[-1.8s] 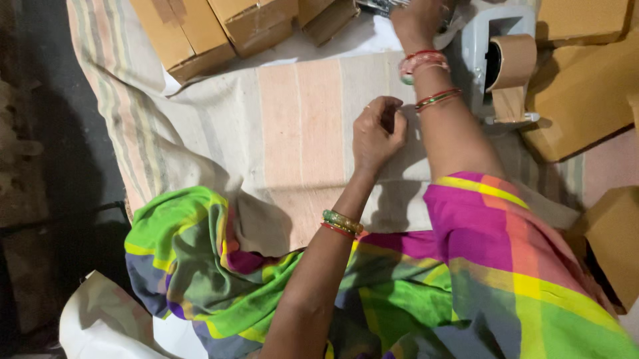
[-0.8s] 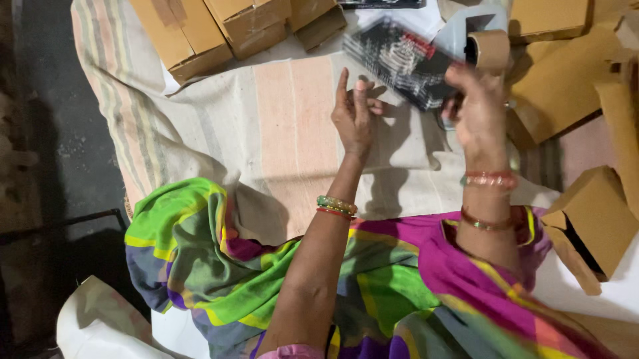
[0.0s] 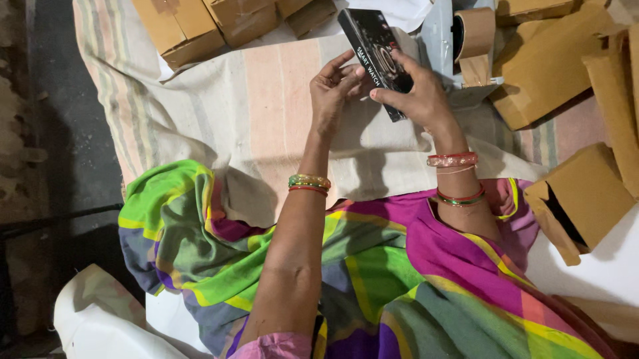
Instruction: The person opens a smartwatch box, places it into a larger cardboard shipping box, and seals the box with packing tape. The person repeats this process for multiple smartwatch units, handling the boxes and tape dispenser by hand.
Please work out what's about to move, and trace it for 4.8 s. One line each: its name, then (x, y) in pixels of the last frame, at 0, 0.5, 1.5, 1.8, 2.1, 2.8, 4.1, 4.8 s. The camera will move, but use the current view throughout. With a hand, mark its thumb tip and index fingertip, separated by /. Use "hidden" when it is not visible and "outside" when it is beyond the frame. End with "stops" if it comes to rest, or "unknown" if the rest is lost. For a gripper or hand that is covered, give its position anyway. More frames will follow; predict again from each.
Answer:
black smartwatch box: (376, 62) (375, 57) (375, 59) (392, 57) (416, 56) (427, 54) (429, 55) (361, 64)
white tray with smartwatch and orange strap: hidden hidden (363, 68) (365, 75) (366, 73) (361, 70) (357, 72) (344, 81)
left hand: (360, 72)/(353, 53) (361, 70)/(359, 54) (351, 68)/(350, 53) (340, 66)/(350, 53) (333, 61)/(342, 54) (324, 63)/(328, 51) (318, 65)/(325, 50) (328, 62)/(328, 53)
right hand: (374, 96)/(397, 50) (378, 90)/(383, 54) (376, 91)/(391, 47) (391, 79)/(392, 49) (416, 58)/(407, 49) (428, 60)/(421, 43) (419, 69)/(417, 41) (360, 110)/(379, 55)

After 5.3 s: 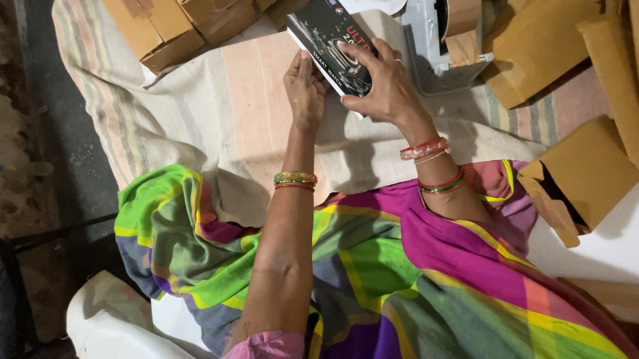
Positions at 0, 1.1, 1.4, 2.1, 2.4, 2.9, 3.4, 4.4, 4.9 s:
flattened cardboard box: (535, 52) (535, 52) (535, 52) (535, 52) (550, 25) (549, 19) (517, 14) outside outside
small open-ended cardboard box: (575, 177) (575, 177) (575, 177) (575, 177) (575, 177) (575, 177) (591, 164) (585, 121) (572, 127)
left hand: (304, 50)/(319, 46) (325, 55)/(317, 41) (332, 59)/(318, 42) (331, 62)/(312, 42) (330, 64)/(312, 44) (329, 66)/(312, 46) (329, 67)/(310, 48) (334, 66)/(312, 41) (335, 66)/(315, 44)
right hand: (347, 102)/(344, 43) (348, 117)/(343, 40) (342, 117)/(340, 46) (538, 24)/(539, 25) (525, 31)/(563, 42) (524, 22)/(550, 33) outside outside unknown

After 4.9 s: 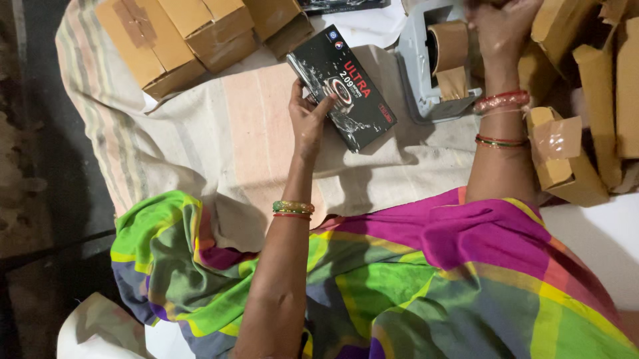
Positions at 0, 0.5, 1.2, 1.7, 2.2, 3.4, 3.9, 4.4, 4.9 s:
black smartwatch box: (341, 88) (341, 88) (341, 88) (348, 86) (305, 120) (506, 7) (386, 41) (381, 69) (351, 94)
long cardboard shipping box: hidden hidden hidden hidden (398, 27) (374, 56) (366, 109) (354, 111) (360, 99)
flattened cardboard box: (488, 27) (532, 46) stops
left hand: (334, 95)/(315, 74) (334, 96)/(315, 74) (333, 95)/(314, 73) (338, 94)/(318, 70) (283, 121)/(294, 112) (358, 43)/(352, 62) (364, 133)/(358, 76) (340, 99)/(341, 76) (293, 50)/(306, 56)

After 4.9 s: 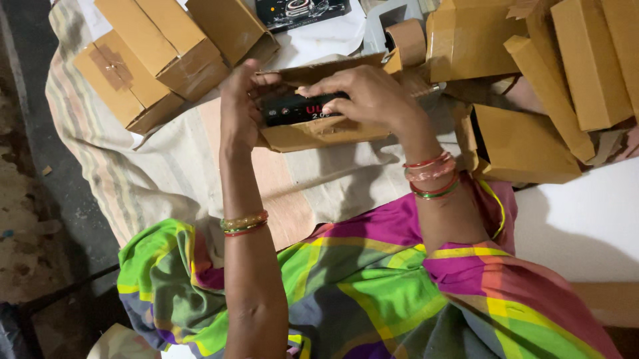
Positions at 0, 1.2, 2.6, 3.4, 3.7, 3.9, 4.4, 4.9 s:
black smartwatch box: (310, 106) (322, 105) (319, 117) (313, 109) (326, 102) stops
left hand: (252, 72)/(267, 75) (276, 88)/(276, 86) (264, 109)/(272, 104) (326, 119)/(311, 118) (335, 135)/(304, 100) (326, 122)/(286, 74) (324, 134)/(298, 97) (308, 114)/(287, 100)
right hand: (328, 110)/(309, 87) (349, 104)/(346, 90) (340, 121)/(333, 94) (316, 104)/(327, 97) (360, 65)/(360, 44) (380, 46)/(384, 25) (370, 55)/(373, 37) (387, 78)/(382, 54)

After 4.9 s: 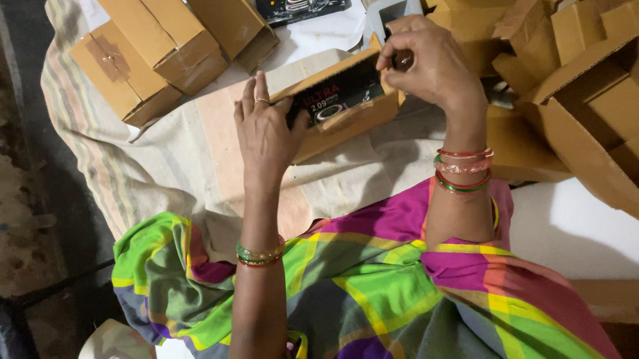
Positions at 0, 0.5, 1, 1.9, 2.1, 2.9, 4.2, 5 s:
left hand: (311, 116)/(290, 102) (323, 149)/(288, 94) (315, 114)/(279, 93) (296, 109)/(311, 84) (311, 120)/(308, 93) (311, 129)/(288, 107) (289, 127)/(281, 103) (326, 114)/(289, 94)
right hand: (389, 81)/(385, 57) (379, 108)/(380, 47) (377, 107)/(371, 68) (345, 118)/(346, 66) (340, 101)/(348, 72) (366, 101)/(372, 75) (367, 96)/(373, 62) (340, 120)/(368, 46)

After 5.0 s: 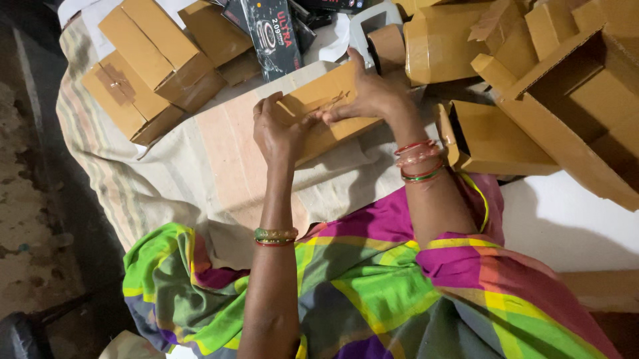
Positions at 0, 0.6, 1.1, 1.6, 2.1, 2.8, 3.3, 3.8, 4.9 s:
left hand: (316, 115)/(279, 96) (309, 105)/(281, 98) (283, 102)/(278, 95) (306, 115)/(280, 98) (308, 111)/(279, 97) (306, 109)/(281, 97) (310, 111)/(284, 94) (302, 103)/(286, 94) (316, 106)/(278, 99)
right hand: (331, 120)/(355, 47) (317, 104)/(347, 56) (321, 82)/(344, 57) (315, 110)/(343, 58) (318, 109)/(346, 58) (316, 110)/(337, 66) (317, 106)/(336, 66) (327, 89)/(330, 66) (317, 101)/(336, 59)

